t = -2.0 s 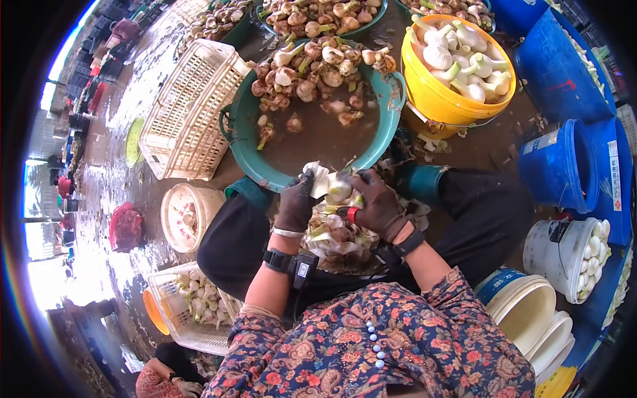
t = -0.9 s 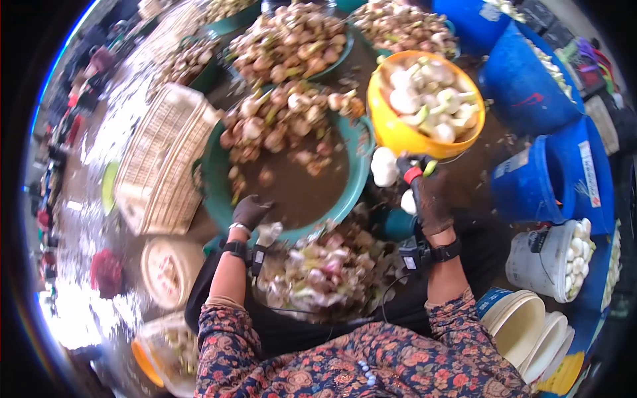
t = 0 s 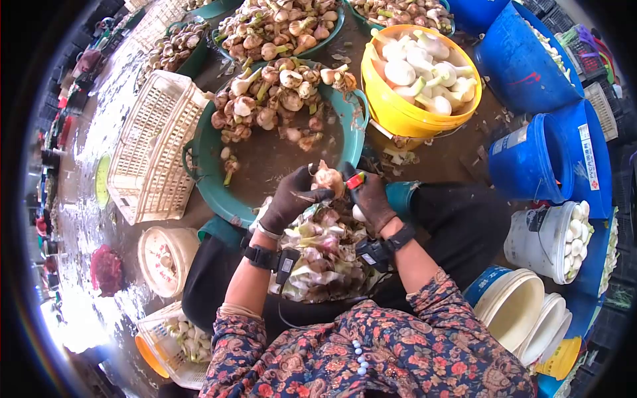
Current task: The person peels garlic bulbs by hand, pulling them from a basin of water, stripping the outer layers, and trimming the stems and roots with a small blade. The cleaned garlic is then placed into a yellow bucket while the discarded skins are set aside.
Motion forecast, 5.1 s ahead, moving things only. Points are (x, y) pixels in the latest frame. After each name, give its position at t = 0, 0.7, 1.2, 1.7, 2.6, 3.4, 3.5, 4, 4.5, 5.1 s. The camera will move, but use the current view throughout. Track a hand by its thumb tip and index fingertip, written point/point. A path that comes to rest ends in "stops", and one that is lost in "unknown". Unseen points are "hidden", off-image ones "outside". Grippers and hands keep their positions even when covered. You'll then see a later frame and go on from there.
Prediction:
small garlic bulb with long green stem: (359, 212) (361, 239) (358, 243) (356, 244) (355, 250) (353, 265) (355, 265) (351, 260) stops
round garlic bulb: (327, 180) (336, 202) (329, 209) (330, 211) (321, 224) (316, 226) (321, 223) (323, 220) (321, 217) (325, 215)
small trimming blade: (307, 195) (315, 211) (306, 223) (306, 230) (289, 240) (294, 242) (295, 242) (298, 243) hidden hidden
left hand: (330, 196)/(324, 168) (331, 213)/(327, 212) (317, 213)/(312, 221) (318, 219)/(313, 205) (309, 228)/(316, 220) (285, 214)/(288, 214) (282, 219)/(283, 221) (309, 227)/(313, 230) (280, 218)/(289, 221) (309, 230)/(297, 220)
right hand: (342, 170)/(348, 185) (345, 214)/(344, 192) (343, 216)/(342, 194) (337, 222)/(334, 200) (335, 227)/(323, 210) (336, 235)/(322, 231) (340, 231)/(321, 225) (328, 232)/(318, 215) (335, 223)/(317, 224) (348, 210)/(321, 212)

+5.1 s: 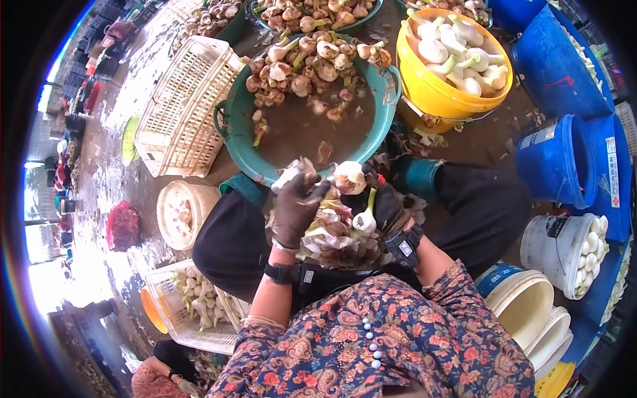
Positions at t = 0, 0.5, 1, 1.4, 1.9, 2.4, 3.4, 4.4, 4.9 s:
small garlic bulb with long green stem: (365, 221) (362, 224) (364, 224) (366, 223) (356, 197) (297, 160) hidden hidden hidden
round garlic bulb: (348, 178) (345, 184) (349, 179) (352, 182) (367, 156) (301, 141) hidden hidden hidden
garlic bulb with green stem: (261, 128) (261, 128) (261, 128) (261, 128) (261, 128) (261, 128) (350, 169) (344, 182) (339, 181)
left hand: (330, 187)/(320, 176) (324, 184)/(318, 180) (343, 190)/(337, 168) (336, 194)/(335, 197) (360, 201)/(351, 173) (313, 153)/(305, 135) (345, 166)/(347, 160) (357, 196)/(350, 175) (327, 189)/(328, 171)
right hand: (371, 170)/(344, 170) (364, 177)/(343, 176) (370, 171)/(345, 171) (371, 171)/(347, 173) (381, 151)/(365, 152) (374, 149)/(359, 149) (354, 159)/(357, 160) (359, 165)/(356, 168) (343, 192)/(341, 166)

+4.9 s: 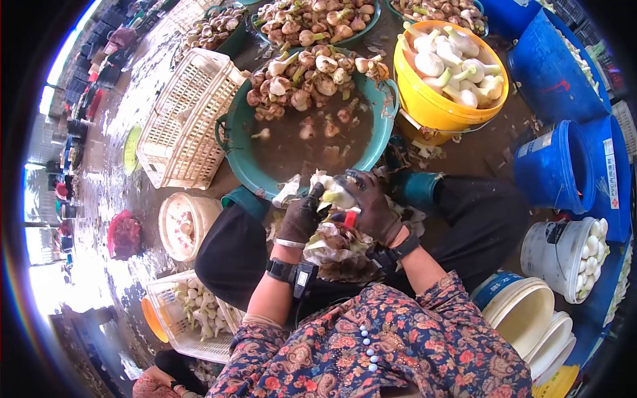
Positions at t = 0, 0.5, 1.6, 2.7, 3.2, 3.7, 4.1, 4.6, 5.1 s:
garlic bulb with green stem: (338, 196) (371, 187) (452, 64) hidden hidden hidden hidden hidden hidden
small round garlic bulb: (307, 129) (307, 129) (313, 133) (357, 194) (342, 198) (364, 181) (357, 191) (366, 169) (162, 71)
plump garlic bulb: (330, 128) (330, 128) (330, 128) (330, 128) (330, 128) (330, 128) (330, 128) (323, 123) (316, 155)
left hand: (326, 203)/(327, 186) (283, 229)/(297, 226) (322, 140)/(315, 142) (353, 202)/(348, 175) (333, 201)/(330, 184) (325, 227)/(326, 220) (318, 185)/(307, 171) (332, 126)/(330, 124) (327, 160)/(324, 152)
right hand: (342, 206)/(340, 181) (372, 182)/(367, 178) (445, 64)/(466, 67) (368, 185)/(354, 195) (347, 211)/(341, 185) (378, 171)/(367, 171) (373, 175)/(356, 175) (383, 155)/(371, 153) (307, 101)/(308, 105)

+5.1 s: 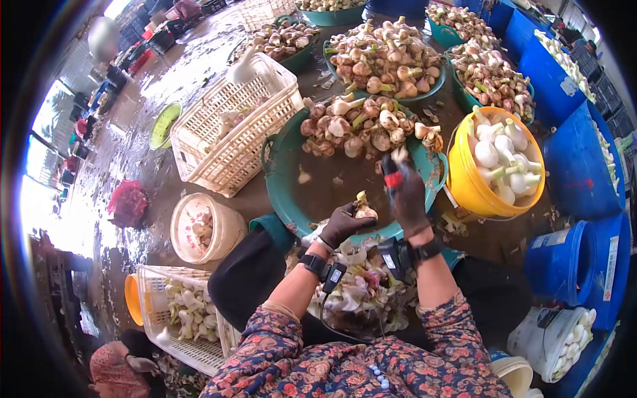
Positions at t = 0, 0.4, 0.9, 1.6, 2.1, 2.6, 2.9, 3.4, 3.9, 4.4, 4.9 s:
plump garlic bulb: (365, 213) (381, 270) (394, 264) (379, 260) (411, 246) (403, 251) (407, 247) (436, 231) (436, 228) (434, 224) (527, 160)
pink-tinged garlic bulb: (390, 173) (390, 173) (390, 173) (390, 173) (390, 173) (390, 173) (390, 173) (390, 173) (390, 173) (390, 173) (408, 187)
small trimming blade: hidden (369, 267) (368, 266) hidden hidden hidden hidden hidden (427, 222) (415, 227) (402, 233)
left hand: (373, 220)/(370, 210) (386, 280)/(384, 255) (393, 267)/(388, 244) (353, 245)/(357, 239) (373, 288)/(375, 266) (392, 256)/(393, 256) (392, 277)/(391, 262) (413, 267)/(412, 262) (431, 228)/(435, 219) (389, 210)/(380, 200) (412, 193)/(410, 189)
right hand: (386, 169)/(381, 169) (393, 259)/(397, 262) (407, 248)/(391, 259) (385, 264)/(391, 253) (422, 246)/(410, 235) (402, 253)/(401, 242) (423, 242)/(414, 233) (452, 235)/(440, 223) (427, 238)/(429, 221) (462, 223)/(450, 217) (537, 155)/(541, 155)

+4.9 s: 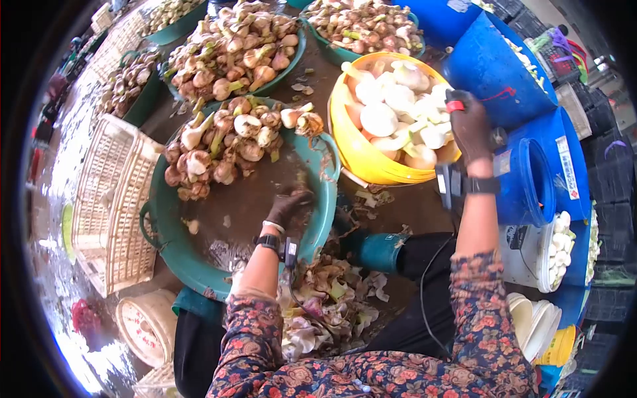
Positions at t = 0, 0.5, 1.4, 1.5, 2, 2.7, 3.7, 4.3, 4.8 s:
pink-tinged garlic bulb: (301, 191) (316, 286) (339, 311) (339, 314) (323, 318) (318, 322) (333, 315) (324, 311) (315, 300)
small trimming blade: (309, 276) (295, 294) hidden hidden hidden hidden (288, 324) (288, 329) (287, 334)
left hand: (309, 196)/(305, 190) (332, 292)/(315, 260) (323, 312)/(310, 287) (324, 316)/(321, 294) (300, 306)/(299, 296) (306, 327)/(305, 310) (316, 315)/(315, 312) (323, 317)/(319, 305) (319, 328)/(306, 314)
right hand: (452, 97)/(456, 94) (322, 257)/(331, 261) (332, 280)/(323, 291) (333, 281)/(325, 296) (326, 336)/(307, 308) (321, 314)/(307, 300) (323, 281)/(319, 278) (319, 288)/(317, 282) (319, 275)/(317, 281)

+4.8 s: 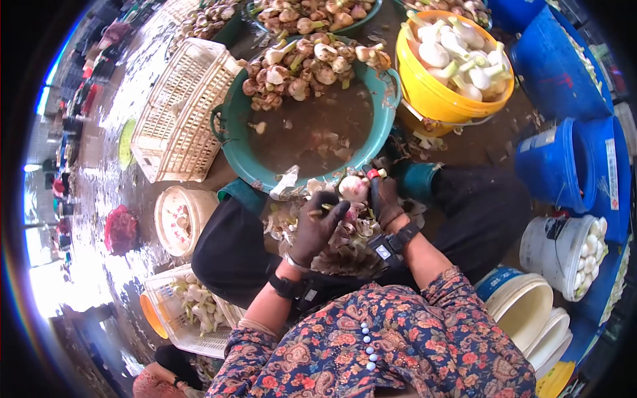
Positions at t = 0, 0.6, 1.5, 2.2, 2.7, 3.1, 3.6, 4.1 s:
pink-tinged garlic bulb: (353, 189) (151, 97) hidden hidden hidden hidden hidden hidden
small slender garlic bulb: (260, 127) (260, 127) (348, 180) (344, 193) (358, 179) (349, 191) (356, 182) (350, 194)
small trimming blade: (318, 211) (323, 197) (329, 178) hidden hidden (327, 200) (321, 199) (315, 198)
left hand: (350, 212)/(342, 197) (250, 126)/(246, 113) (360, 195)/(357, 174) (341, 200)/(346, 193) (359, 227)/(361, 221) (361, 206)/(351, 171) (345, 217)/(343, 214) (340, 193)/(340, 186)
right hand: (363, 170)/(360, 180) (360, 164)/(348, 181) (361, 172)/(360, 177) (353, 184)/(350, 191) (361, 187)/(358, 176) (365, 179)/(350, 182) (367, 175)/(363, 185) (358, 179)/(356, 187)

